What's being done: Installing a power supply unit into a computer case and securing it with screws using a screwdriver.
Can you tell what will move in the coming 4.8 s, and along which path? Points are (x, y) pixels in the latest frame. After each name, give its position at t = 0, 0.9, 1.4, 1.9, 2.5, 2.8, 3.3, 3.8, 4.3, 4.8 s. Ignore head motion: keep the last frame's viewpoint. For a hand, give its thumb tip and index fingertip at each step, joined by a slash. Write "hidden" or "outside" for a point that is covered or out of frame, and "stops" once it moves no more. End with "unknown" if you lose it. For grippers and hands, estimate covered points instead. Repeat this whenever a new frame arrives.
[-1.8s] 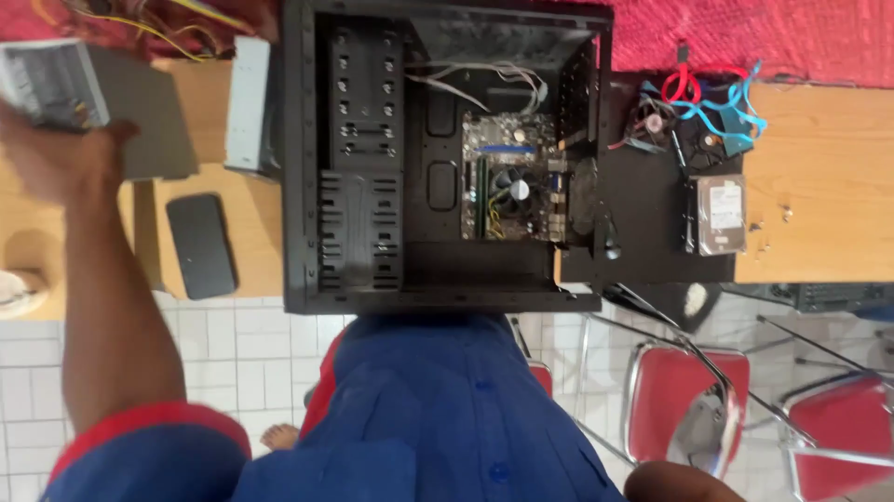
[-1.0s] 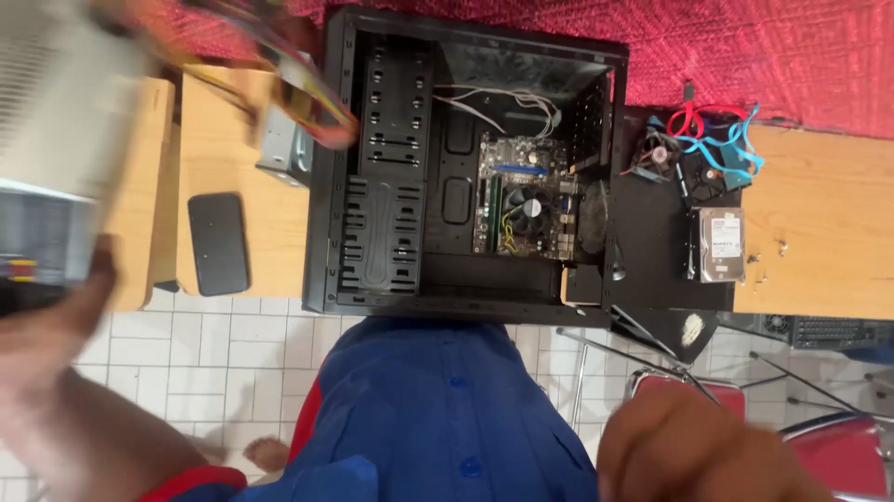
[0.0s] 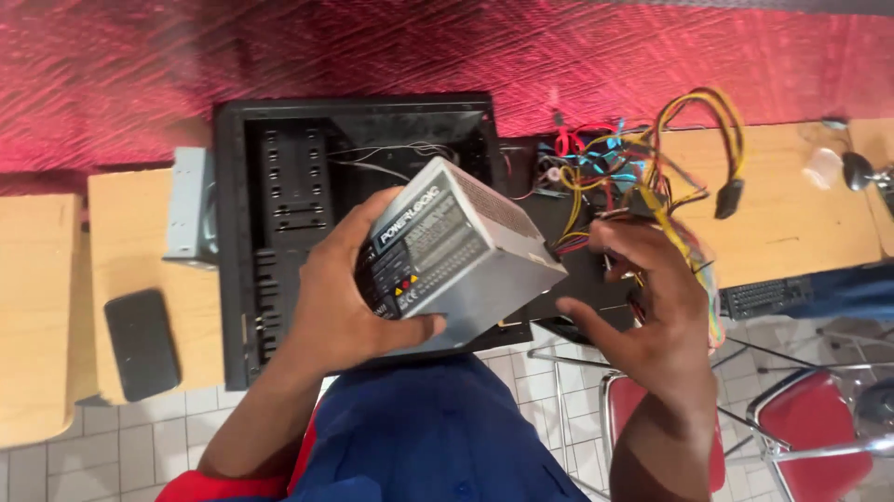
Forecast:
grey power supply unit with coloured cables: (458, 254) (633, 320) (583, 303) (571, 308) (674, 272) (637, 197) (270, 230) (352, 216) (341, 212) (332, 215)
left hand: (442, 320)/(407, 195) (439, 342)/(431, 303) (436, 332)/(412, 317) (431, 331)/(406, 319) (575, 326)/(544, 219) (608, 289)/(574, 162) (216, 223)/(107, 204) (330, 260)/(255, 229) (291, 248)/(237, 221) (321, 282)/(240, 260)
right hand: (559, 299)/(600, 232) (653, 368)/(685, 284) (594, 345)/(623, 285) (586, 340)/(602, 278) (710, 329)/(734, 224) (660, 255)/(759, 114) (451, 317)/(428, 320) (436, 271)/(430, 272) (558, 253)/(525, 244) (464, 131)/(467, 150)

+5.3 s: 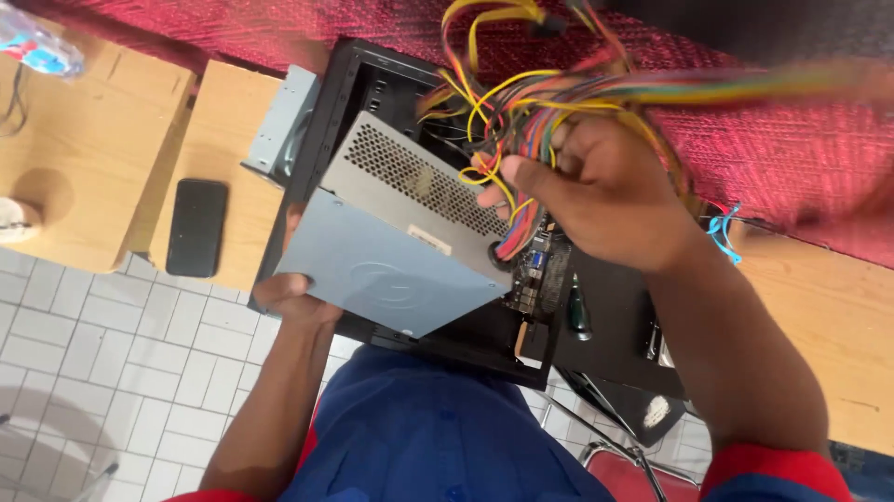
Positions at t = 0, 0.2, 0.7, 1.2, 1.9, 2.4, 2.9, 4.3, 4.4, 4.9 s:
grey power supply unit with coloured cables: (395, 234) (397, 236) (495, 266) (490, 285) (560, 295) (522, 347) (507, 310) (497, 303) (497, 306) (514, 319)
left hand: (303, 282)/(304, 221) (306, 259)/(331, 205) (416, 296)/(442, 298) (427, 345)/(469, 339) (450, 309)/(446, 269) (416, 218)/(447, 146) (467, 165)/(485, 132) (462, 334)/(509, 261) (464, 339)/(510, 270) (496, 350)/(530, 290)
right hand: (507, 161)/(491, 166) (514, 150)/(499, 149) (550, 122)/(544, 107) (492, 139)/(514, 162) (616, 331)/(606, 288) (571, 319)/(554, 325) (550, 282)/(534, 306) (632, 308)/(604, 295) (651, 323)/(611, 312) (645, 370)/(601, 357)

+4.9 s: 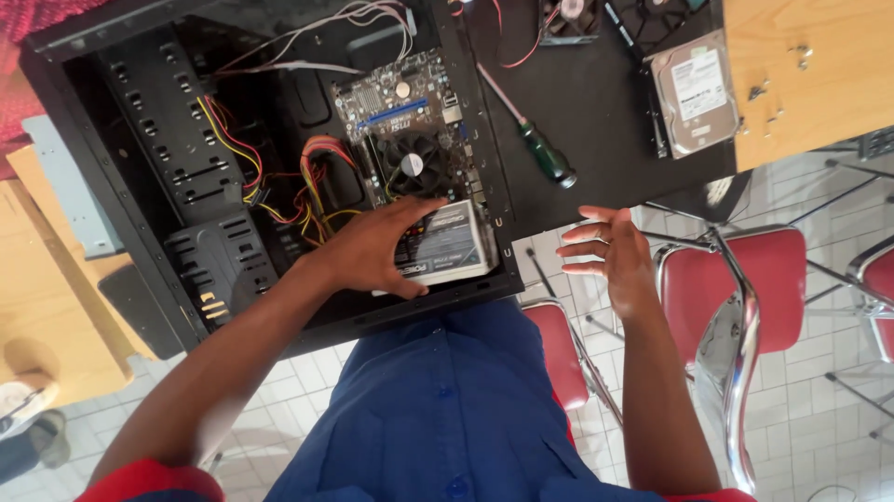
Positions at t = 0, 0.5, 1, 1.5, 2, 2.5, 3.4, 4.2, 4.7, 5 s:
grey power supply unit with coloured cables: (440, 245) (443, 248) (435, 256) (423, 247) (429, 244) (427, 245) (446, 259) (454, 266) stops
green-handled screwdriver: (532, 135) (532, 135) (532, 135) (532, 135) (532, 135) (532, 135) (532, 135) (532, 131) (819, 156) (834, 113)
left hand: (432, 296)/(444, 196) (436, 298)/(452, 202) (429, 277)/(445, 227) (406, 265)/(368, 216) (411, 262)/(408, 226) (404, 257)/(363, 220) (462, 276)/(425, 241) (443, 317)/(436, 258) (441, 314)/(433, 256) (441, 313)/(432, 251)
right hand: (630, 207)/(581, 210) (622, 206)/(579, 211) (591, 209)/(565, 214) (560, 233)/(543, 211) (530, 243)/(517, 220) (528, 235)/(512, 216) (510, 223)/(504, 205) (547, 167)/(552, 156) (735, 169)/(737, 171) (761, 152)/(774, 134)

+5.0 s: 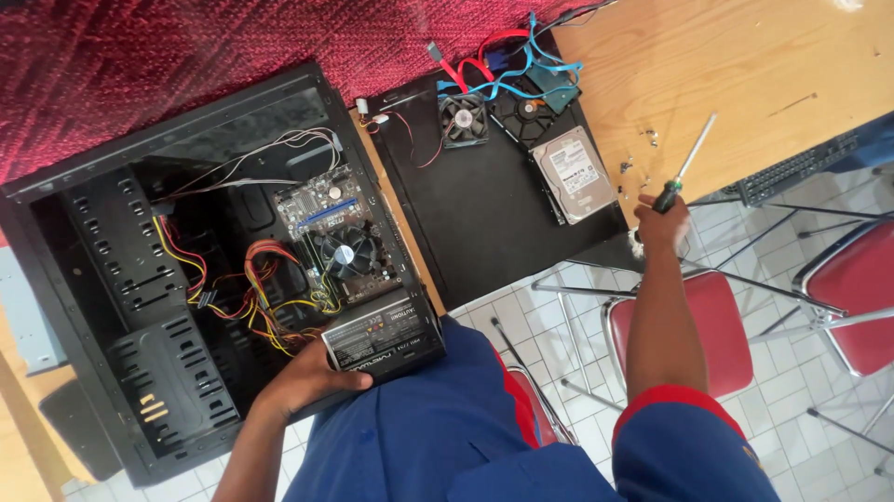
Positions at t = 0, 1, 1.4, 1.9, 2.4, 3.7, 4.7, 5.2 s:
grey power supply unit with coloured cables: (380, 335) (376, 342) (337, 343) (337, 343) (337, 343) (337, 343) (374, 336) (389, 329)
green-handled screwdriver: (679, 179) (599, 267) (477, 380) (414, 387) (441, 335) (439, 376) (530, 289) (515, 307)
small metal screw: hidden hidden (367, 367) (323, 391) hidden (355, 375) (508, 231) (458, 294)
left hand: (370, 383)/(366, 327) (371, 363)/(358, 328) (360, 376)/(377, 358) (325, 390)/(333, 389) (293, 399)/(269, 387) (326, 391)/(337, 376) (357, 335)/(330, 298) (375, 334)/(366, 304)
right hand: (640, 212)/(645, 198) (523, 263)/(556, 266) (375, 375)/(411, 374) (328, 402)/(361, 392) (442, 361)/(458, 348) (461, 392)/(452, 366) (544, 313)/(535, 297) (529, 315)/(521, 301)

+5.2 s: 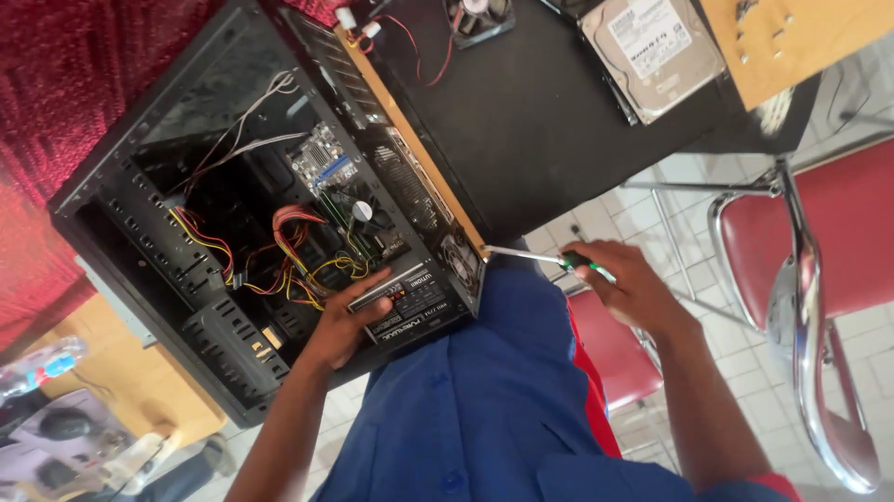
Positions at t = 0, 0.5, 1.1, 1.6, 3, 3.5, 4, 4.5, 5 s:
grey power supply unit with coloured cables: (415, 296) (418, 299) (423, 296) (422, 302) (417, 303) (419, 298) (399, 307) (399, 294) (416, 300)
green-handled screwdriver: (556, 261) (537, 232) (541, 227) (536, 241) (526, 235) (525, 231) (522, 241) (527, 227) (531, 225)
small metal screw: (486, 250) (456, 242) (458, 228) (454, 253) (449, 255) (450, 252) hidden hidden hidden
left hand: (397, 305)/(389, 270) (386, 303)/(385, 273) (398, 308)/(390, 272) (400, 317)/(393, 278) (390, 311)/(386, 280) (394, 305)/(392, 275) (381, 310)/(375, 278) (383, 307)/(370, 279) (395, 310)/(385, 281)
right hand: (576, 268)/(566, 250) (567, 234)/(556, 218) (561, 233)/(553, 214) (560, 239)/(549, 224) (549, 234)/(541, 220) (551, 227)/(542, 213) (563, 252)/(556, 215) (562, 234)/(551, 210) (565, 247)/(545, 202)

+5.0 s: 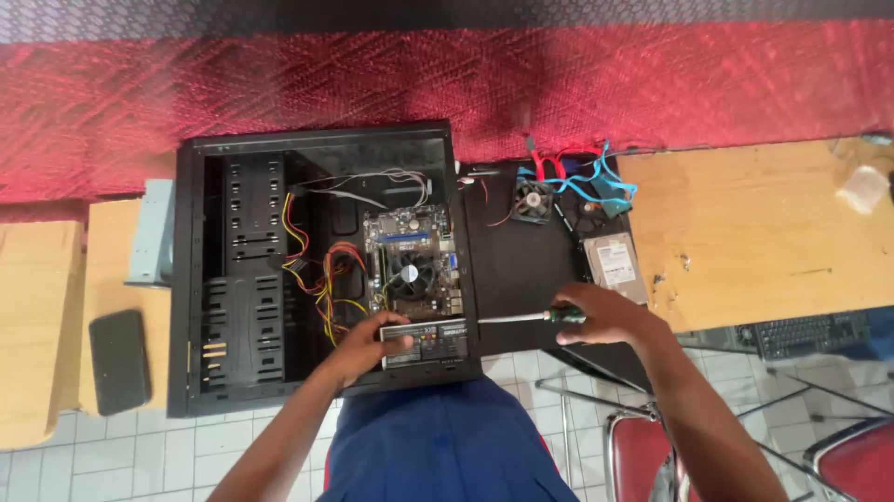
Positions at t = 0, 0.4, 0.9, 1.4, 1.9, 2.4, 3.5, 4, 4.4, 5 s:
right hand: (563, 337)/(555, 306) (560, 320)/(554, 300) (555, 314)/(551, 299) (552, 315)/(556, 313) (558, 322)/(558, 305) (553, 309)/(556, 319) (556, 331)/(555, 308) (555, 312)/(552, 301) (548, 312)/(553, 318) (559, 314)/(558, 310)

